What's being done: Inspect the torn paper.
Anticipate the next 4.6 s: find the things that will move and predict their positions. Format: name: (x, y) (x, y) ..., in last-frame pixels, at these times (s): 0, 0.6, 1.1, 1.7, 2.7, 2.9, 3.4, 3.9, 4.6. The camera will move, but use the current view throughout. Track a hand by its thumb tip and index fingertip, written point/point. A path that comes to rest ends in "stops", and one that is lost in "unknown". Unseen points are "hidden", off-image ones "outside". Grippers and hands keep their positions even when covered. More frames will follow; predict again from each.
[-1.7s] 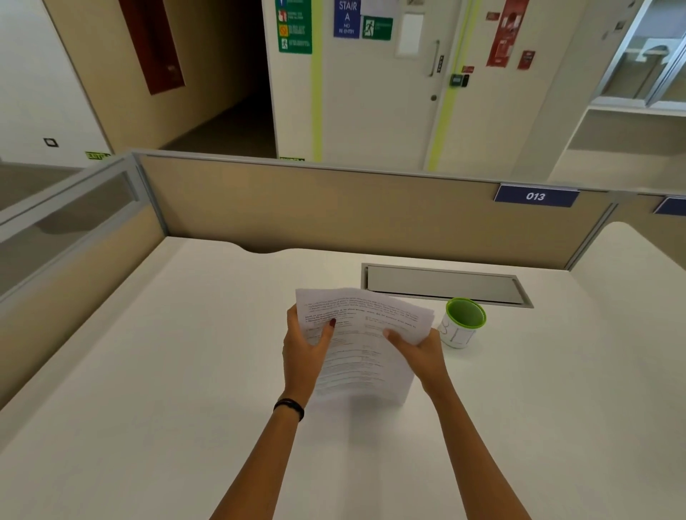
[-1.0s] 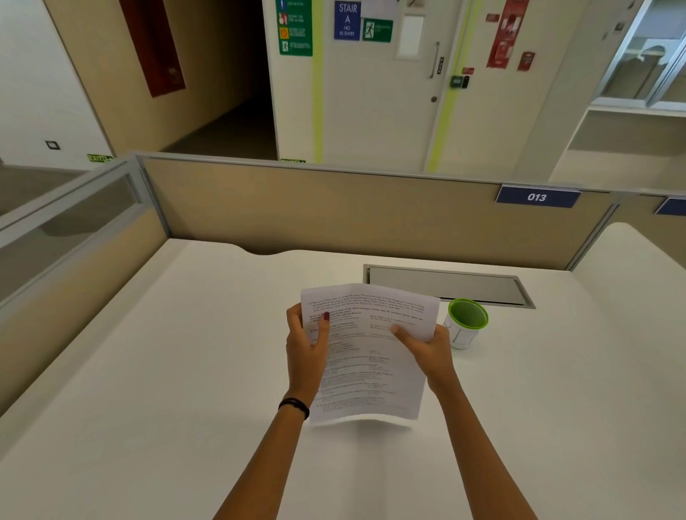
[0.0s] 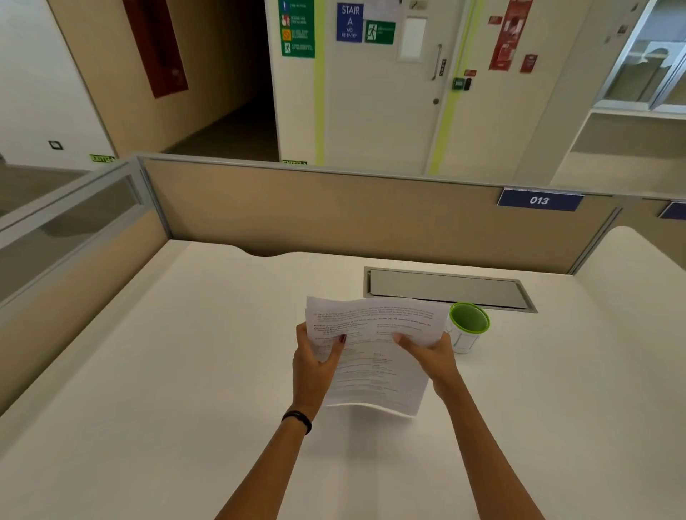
left hand: (342, 337)/(320, 323) (334, 324)/(327, 315) (326, 323)/(322, 306) (323, 312)/(325, 313) (319, 285)/(314, 272) (326, 290)/(330, 279) (329, 296)/(327, 279) (332, 311)/(332, 300) (349, 332)/(344, 319)

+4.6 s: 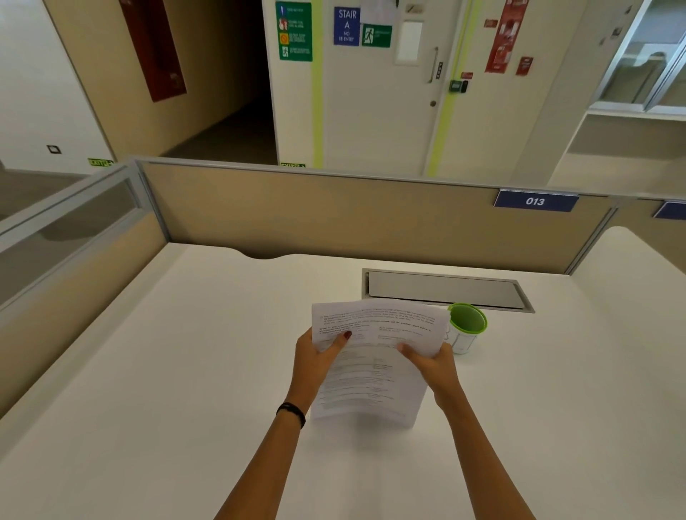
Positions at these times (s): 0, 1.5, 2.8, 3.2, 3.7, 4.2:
stack of printed paper sheets: (373, 365) (381, 353) (379, 347) (380, 340) (377, 336) (376, 336)
left hand: (347, 332)/(342, 320) (355, 310)/(357, 313) (340, 283)/(342, 265) (339, 282)/(345, 266) stops
right hand: (398, 345)/(403, 331) (357, 295)/(351, 285) (354, 281)/(353, 279) (356, 274)/(355, 275) (354, 274)/(355, 270) (349, 270)/(346, 269)

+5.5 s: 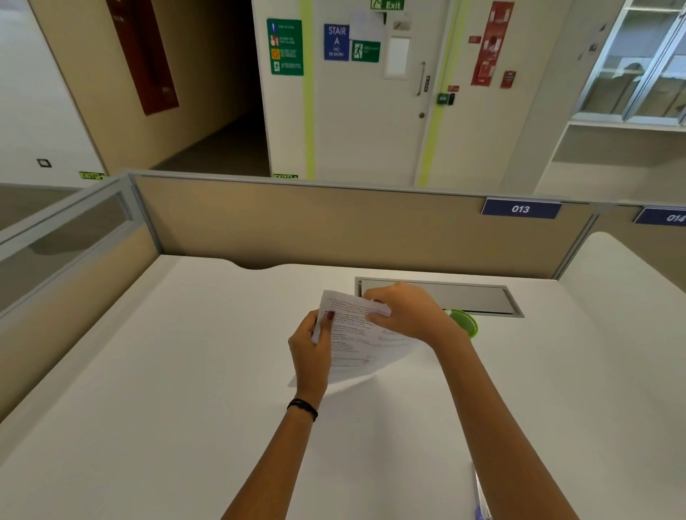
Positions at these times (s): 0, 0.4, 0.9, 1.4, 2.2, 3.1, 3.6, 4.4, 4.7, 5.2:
stack of printed paper sheets: (364, 342) (379, 352) (354, 307) (349, 334) (352, 356) (355, 364) (335, 321) (364, 328) (381, 363) (378, 379)
left hand: (326, 314)/(332, 320) (342, 331)/(342, 326) (319, 353)/(330, 352) (322, 340)/(327, 332) (328, 367)/(318, 353) (330, 371)/(326, 362) (313, 338)/(306, 327) (304, 327)/(262, 335) (383, 309)/(383, 306) (388, 336)/(387, 344)
right hand: (369, 312)/(365, 309) (384, 309)/(379, 310) (404, 320)/(407, 315) (415, 346)/(438, 324) (377, 357)/(381, 340) (380, 360)/(379, 348) (397, 341)/(393, 337) (404, 306)/(399, 303) (390, 328)/(386, 327) (399, 344)/(399, 348)

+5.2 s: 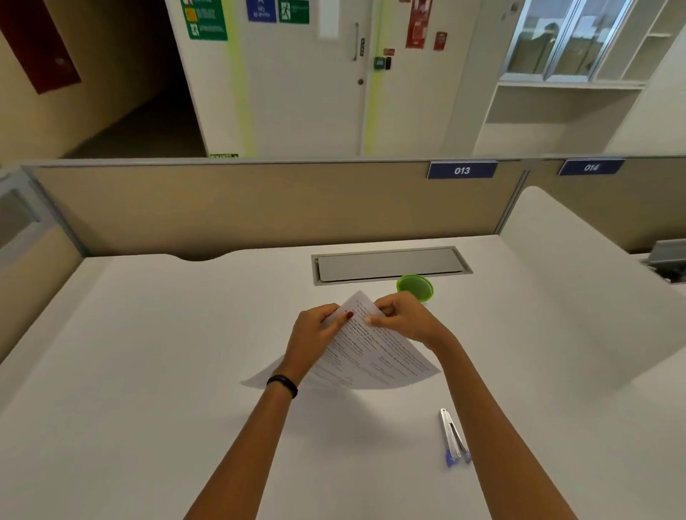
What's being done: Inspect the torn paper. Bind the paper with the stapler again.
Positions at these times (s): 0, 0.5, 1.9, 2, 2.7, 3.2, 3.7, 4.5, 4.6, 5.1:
stack of printed paper sheets: (345, 356) (345, 369) (339, 363) (338, 360) (316, 370) (311, 374) (312, 372) (312, 373) (309, 373) (288, 340)
silver and blue stapler: (452, 437) (452, 437) (451, 393) (446, 376) (353, 326) (336, 330) (337, 325) (336, 329) (343, 329) (434, 372)
left hand: (350, 312)/(350, 320) (342, 326)/(343, 341) (333, 334)/(336, 348) (332, 331)/(335, 346) (317, 327)/(318, 337) (316, 329)/(314, 341) (318, 327)/(316, 340) (318, 327)/(313, 342) (315, 325)/(313, 339) (272, 309)/(276, 322)
right hand: (363, 318)/(363, 322) (437, 383)/(439, 378) (448, 387)/(462, 374) (446, 365)/(456, 351) (340, 336)/(343, 317) (322, 336)/(324, 329) (324, 329)/(328, 328) (325, 332)/(325, 328) (328, 330)/(327, 322) (420, 369)/(430, 376)

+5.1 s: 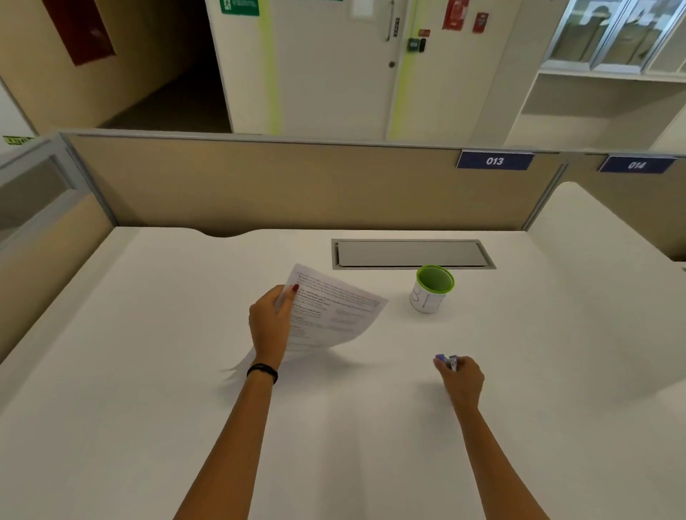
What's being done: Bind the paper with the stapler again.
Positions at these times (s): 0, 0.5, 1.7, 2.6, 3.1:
stack of printed paper sheets: (308, 319) (320, 312) (308, 330) (285, 335) (282, 333)
silver and blue stapler: (450, 365) (472, 429) stops
left hand: (294, 287)/(296, 301) (308, 283)/(310, 293) (254, 275)/(259, 301) (255, 342)/(246, 323) (257, 336)/(249, 318)
right hand: (436, 360)/(446, 368) (459, 411)/(475, 420) (352, 322)/(345, 314) (320, 325)/(331, 309) (319, 326)/(325, 310)

